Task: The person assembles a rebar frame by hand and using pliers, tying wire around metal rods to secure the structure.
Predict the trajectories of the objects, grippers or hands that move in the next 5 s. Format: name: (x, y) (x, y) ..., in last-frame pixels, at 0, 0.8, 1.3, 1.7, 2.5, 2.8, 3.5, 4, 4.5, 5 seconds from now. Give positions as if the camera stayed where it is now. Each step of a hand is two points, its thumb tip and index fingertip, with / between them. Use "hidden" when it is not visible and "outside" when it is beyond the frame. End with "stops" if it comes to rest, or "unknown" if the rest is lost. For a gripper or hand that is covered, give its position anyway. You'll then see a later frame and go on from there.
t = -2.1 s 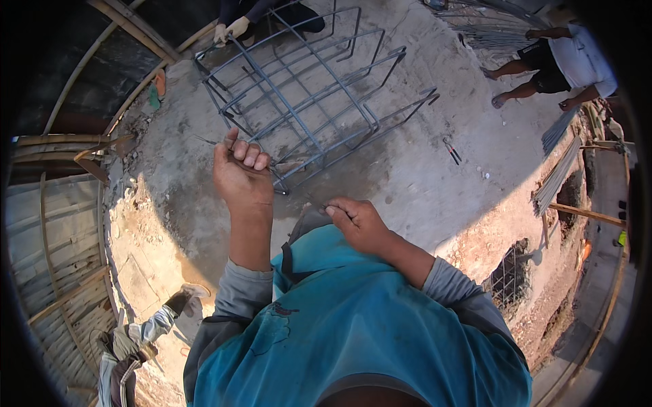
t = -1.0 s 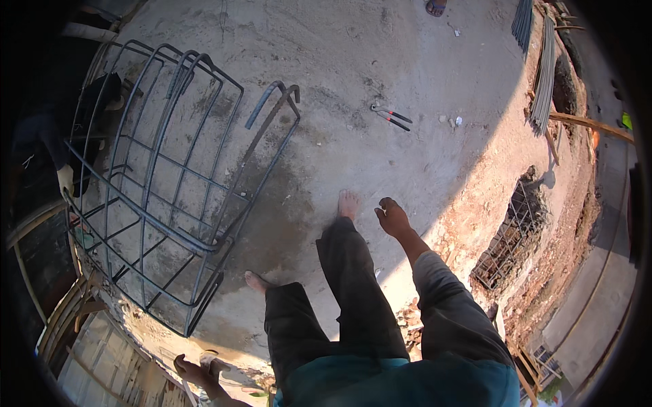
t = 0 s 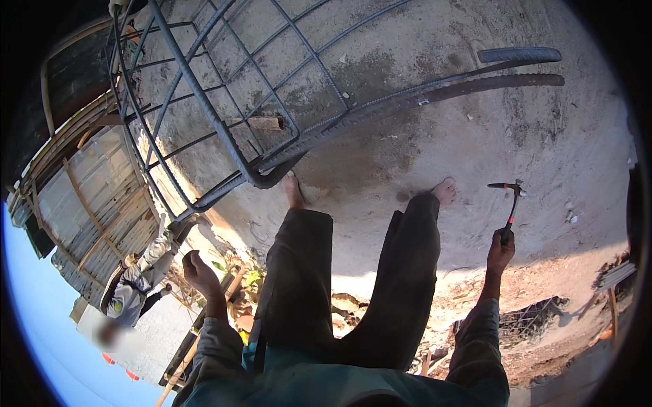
pliers with black and orange handles: (511, 203) (238, 261) (252, 220) (260, 214) (342, 195) (334, 176) stops
thin dark tie wire: hidden (185, 196) (191, 231) (186, 219) (177, 191) (226, 250) (210, 246) (220, 216) (240, 199) (237, 237)
left hand: (192, 254)/(197, 251) (190, 209)/(192, 197) (208, 176)/(215, 177) (209, 177)/(214, 179) (179, 197)/(189, 195) (200, 235)/(206, 234) (196, 230)/(205, 228) (183, 189)/(187, 181) (227, 183)/(234, 180) (211, 186)/(212, 184)
right hand: (499, 231)/(499, 233) (263, 270)/(269, 263) (262, 231)/(265, 220) (265, 227)/(268, 218) (332, 211)/(347, 204) (254, 249)/(257, 234) (216, 259)/(216, 247) (256, 242)/(256, 234) (241, 204)/(243, 204) (235, 200)/(236, 210)

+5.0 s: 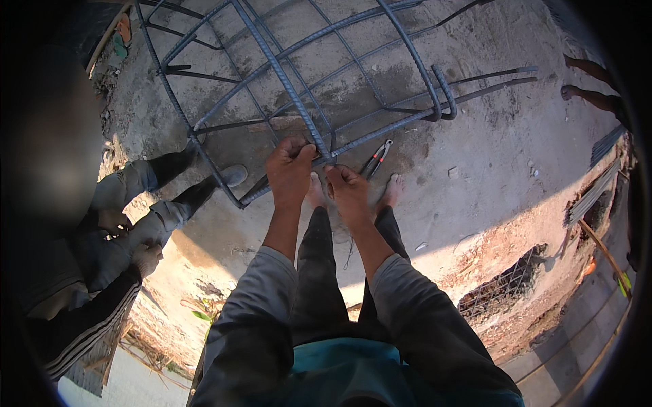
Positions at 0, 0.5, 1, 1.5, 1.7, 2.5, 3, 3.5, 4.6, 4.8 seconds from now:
thin dark tie wire: (338, 209) (332, 188) (332, 169) (337, 157) (343, 157) (342, 151) (338, 147) (353, 111) (356, 110) (351, 108)
left hand: (311, 145)/(310, 143) (317, 159)/(314, 156) (330, 169)/(327, 162) (338, 168)/(329, 158) (345, 159)/(333, 152) (346, 161)/(335, 159) (342, 153)/(332, 151) (343, 154)/(332, 150) (329, 151)/(315, 152) (316, 145)/(300, 146)
right hand: (330, 167)/(329, 179) (329, 169)/(327, 173) (338, 176)/(338, 157) (344, 162)/(346, 168) (348, 152)/(354, 160) (353, 132)/(347, 134) (339, 143)/(334, 139) (382, 187)/(375, 165) (399, 215)/(395, 198) (365, 167)/(366, 141)

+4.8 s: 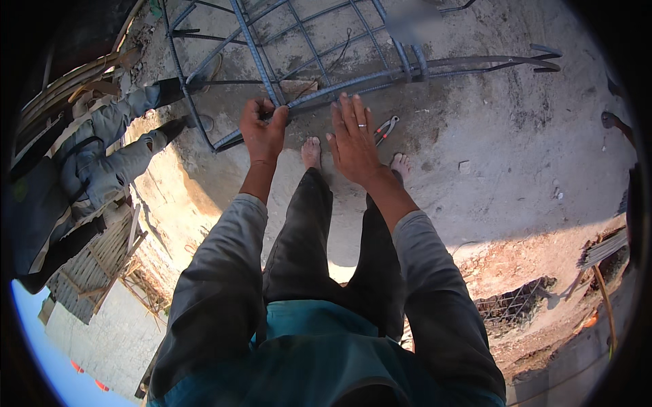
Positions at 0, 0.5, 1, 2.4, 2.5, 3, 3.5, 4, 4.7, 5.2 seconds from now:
thin dark tie wire: (324, 73) (286, 113) (297, 129) (276, 183) (278, 184) (284, 186) (349, 194) (360, 168) (367, 149) (367, 149)
left hand: (284, 107)/(269, 107) (287, 114)/(273, 113) (289, 121)/(285, 115) (277, 121)/(287, 117) (277, 122)/(288, 118) (281, 128)/(289, 121) (322, 162)/(317, 142) (330, 192)/(330, 171) (275, 215)/(274, 202) (268, 225)/(265, 210)
right hand: (332, 134)/(336, 107) (304, 119)/(295, 108) (318, 124)/(314, 117) (305, 112)/(296, 131) (304, 110)/(296, 131) (309, 122)/(308, 131) (311, 126)/(319, 126) (314, 119)/(320, 138) (299, 204)/(299, 199) (368, 141)/(383, 142)

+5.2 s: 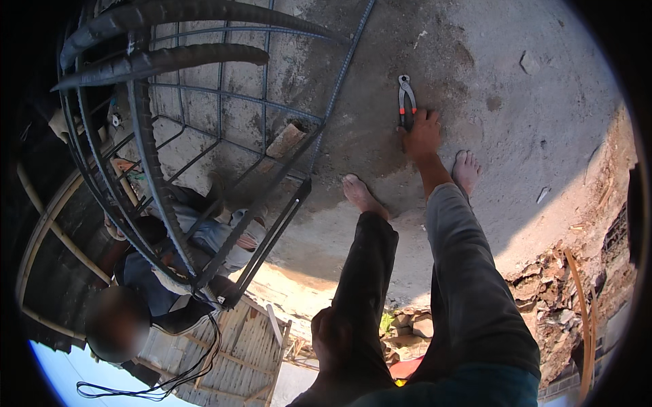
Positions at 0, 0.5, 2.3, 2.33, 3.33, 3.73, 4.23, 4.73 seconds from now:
pliers with black and orange handles: (406, 105) (379, 316) (279, 258) (280, 255) (275, 265) (281, 299) (279, 308) (209, 363)
thin dark tie wire: (173, 383) (173, 383) (197, 335) (204, 329) (212, 281) (217, 289) (236, 371) (166, 321)
left hand: (345, 323)/(333, 310) (352, 298)/(365, 282) (277, 219)/(295, 220) (281, 216)/(297, 219) (281, 228)/(295, 242) (296, 242)/(306, 252) (303, 249)/(311, 244) (260, 292)/(276, 304)
right hand: (402, 128)/(419, 114) (409, 311)/(402, 298) (384, 265)/(368, 230) (382, 264)/(367, 228) (382, 259)/(370, 221) (378, 298)/(383, 260) (382, 308)/(379, 269) (341, 379)/(343, 344)

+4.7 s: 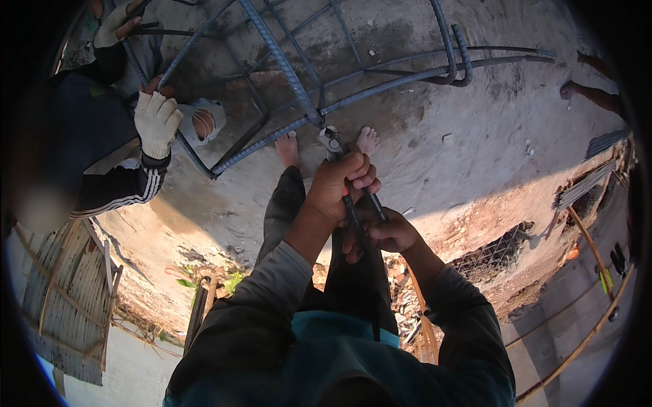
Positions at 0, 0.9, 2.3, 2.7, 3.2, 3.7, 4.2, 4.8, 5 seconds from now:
pliers with black and orange handles: (349, 181) (356, 177) (387, 196) (542, 145) (502, 50) (512, 53) stops
thin dark tie wire: (324, 130) (339, 125) (266, 188) (313, 197) (371, 163) (443, 146) (459, 148) (437, 123) (449, 90)
left hand: (360, 153)/(352, 166) (364, 155)/(372, 158) (273, 189)/(280, 189) (316, 196)/(325, 185) (379, 174)/(385, 161) (434, 132)/(441, 133) (450, 116)/(449, 115) (433, 58)/(407, 58) (432, 58)/(411, 57)
right hand: (366, 234)/(347, 220) (364, 226)/(365, 217) (382, 242)/(375, 204) (513, 138)/(516, 121) (494, 79)/(495, 75) (455, 148)/(441, 134) (477, 155)/(472, 152) (430, 81)/(427, 84) (436, 86)/(431, 88)

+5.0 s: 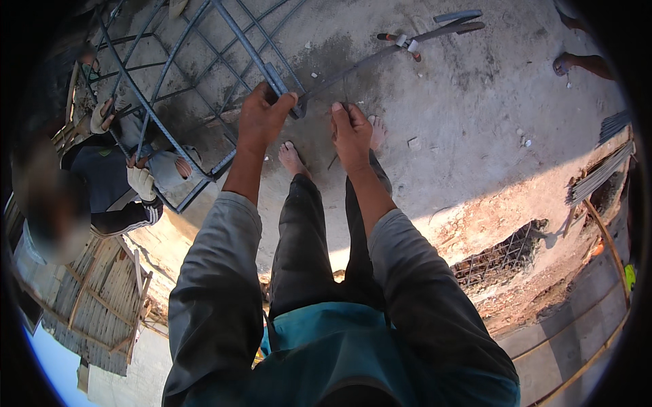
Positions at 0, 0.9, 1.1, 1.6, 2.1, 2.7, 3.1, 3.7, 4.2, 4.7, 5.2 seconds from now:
thin dark tie wire: (344, 107) hidden hidden hidden (323, 111) (317, 107) (323, 112) (310, 117) (299, 111) (313, 121) (315, 123)
left hand: (294, 92)/(286, 94) (282, 96)/(281, 100) (287, 96)/(285, 101) (316, 104)/(294, 104) (317, 112)/(289, 101) (312, 110)/(287, 93) (308, 114)/(277, 99) (291, 103)/(283, 105) (271, 103)/(269, 104) (286, 125)/(292, 126) (312, 120)/(318, 129)
right hand: (325, 109)/(325, 111) (288, 123)/(285, 113) (292, 125)/(287, 113) (301, 118)/(297, 103) (330, 114)/(329, 107) (328, 108)/(323, 104) (330, 110)/(327, 104) (317, 116)/(327, 112) (326, 112)/(328, 109) (325, 110)/(322, 121) (314, 127)/(316, 140)

